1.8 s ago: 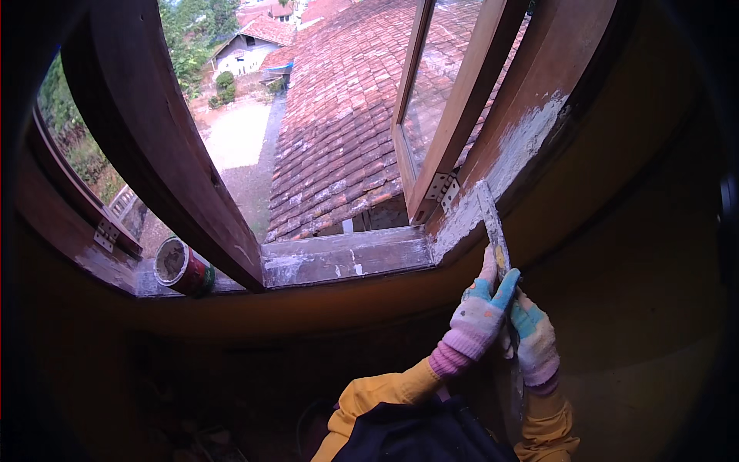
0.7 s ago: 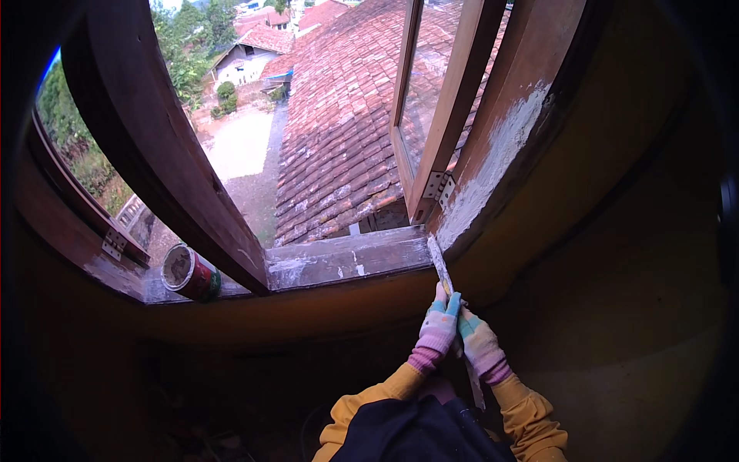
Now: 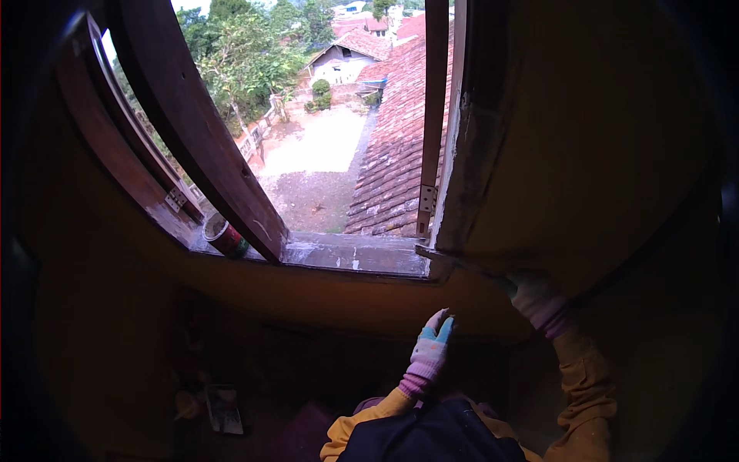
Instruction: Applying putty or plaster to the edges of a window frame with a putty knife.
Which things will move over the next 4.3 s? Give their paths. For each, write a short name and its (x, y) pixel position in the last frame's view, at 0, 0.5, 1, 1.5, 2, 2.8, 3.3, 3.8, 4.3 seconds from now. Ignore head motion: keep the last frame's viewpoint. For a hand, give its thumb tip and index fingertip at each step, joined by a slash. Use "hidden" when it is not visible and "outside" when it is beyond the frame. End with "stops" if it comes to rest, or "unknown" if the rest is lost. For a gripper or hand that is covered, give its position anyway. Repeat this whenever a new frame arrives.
long flat putty-smeared spreader stick: (491, 275) (496, 251) (509, 236) (514, 245) (445, 308) (446, 314) (447, 305) (452, 307) (463, 294)
left hand: (451, 322)/(447, 310) (430, 341)/(425, 332) unknown
right hand: (502, 283)/(507, 278) (511, 257)/(517, 240) (528, 242)/(528, 240) (535, 263)/(542, 253) (449, 334)/(447, 312) (441, 333)/(448, 320) (438, 328)/(437, 317) (445, 331)/(444, 319) (453, 325)/(445, 318)

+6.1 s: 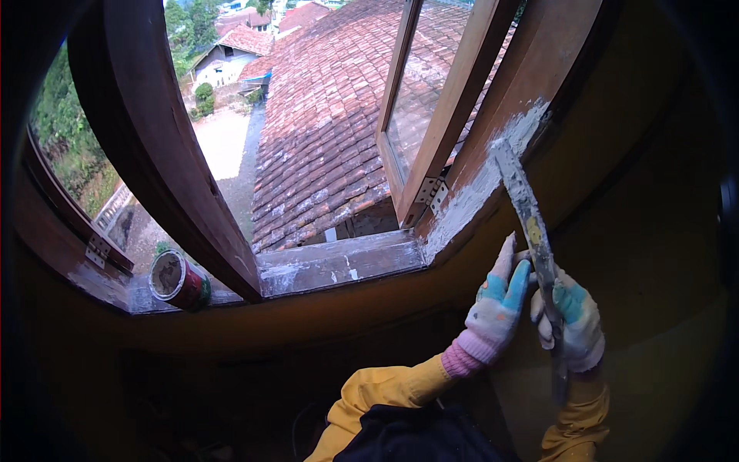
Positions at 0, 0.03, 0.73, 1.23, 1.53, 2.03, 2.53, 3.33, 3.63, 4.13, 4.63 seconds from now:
long flat putty-smeared spreader stick: (542, 254) (529, 264) (452, 297) (470, 288) (501, 272) (556, 222) (506, 265) (465, 237) (493, 212) (477, 245) (509, 208)
left hand: (529, 274)/(513, 234) (514, 288)/(503, 253) (460, 295)/(442, 274) (477, 287)/(455, 264) (502, 287)/(500, 257) (512, 279)/(494, 247) (492, 305)/(492, 282) (473, 241)/(467, 242) (491, 224)/(476, 221) (484, 256)/(471, 249) (504, 250)/(486, 239)
right hand: (569, 276)/(540, 265) (549, 288)/(523, 278) (457, 313)/(449, 306) (476, 307)/(464, 300) (508, 295)/(497, 279) (573, 244)/(551, 229) (524, 281)/(510, 273) (488, 242)/(482, 233) (531, 205)/(557, 210) (496, 242)/(500, 228) (524, 200)/(529, 183)

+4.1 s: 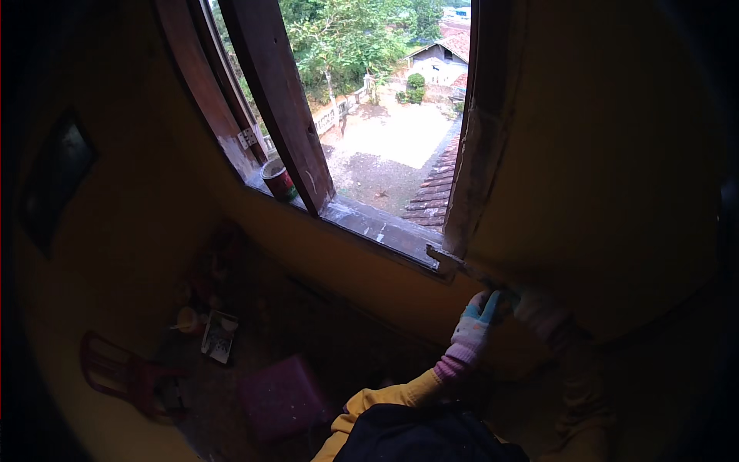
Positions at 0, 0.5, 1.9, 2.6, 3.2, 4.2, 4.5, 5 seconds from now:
long flat putty-smeared spreader stick: (494, 285) (517, 247) (451, 298) (445, 278) (448, 254) (452, 221) (468, 211) (459, 163)
left hand: (495, 301)/(494, 291) (503, 297)/(502, 282) (409, 297)/(419, 293) (401, 305)/(414, 303) (406, 307)/(419, 307) unknown
right hand: (512, 293)/(526, 284) (540, 248)/(555, 232) (445, 307)/(457, 292) (437, 287)/(453, 273) (443, 260)/(459, 249) (453, 214)/(466, 206) (474, 194)/(481, 187) (439, 164)/(477, 160)

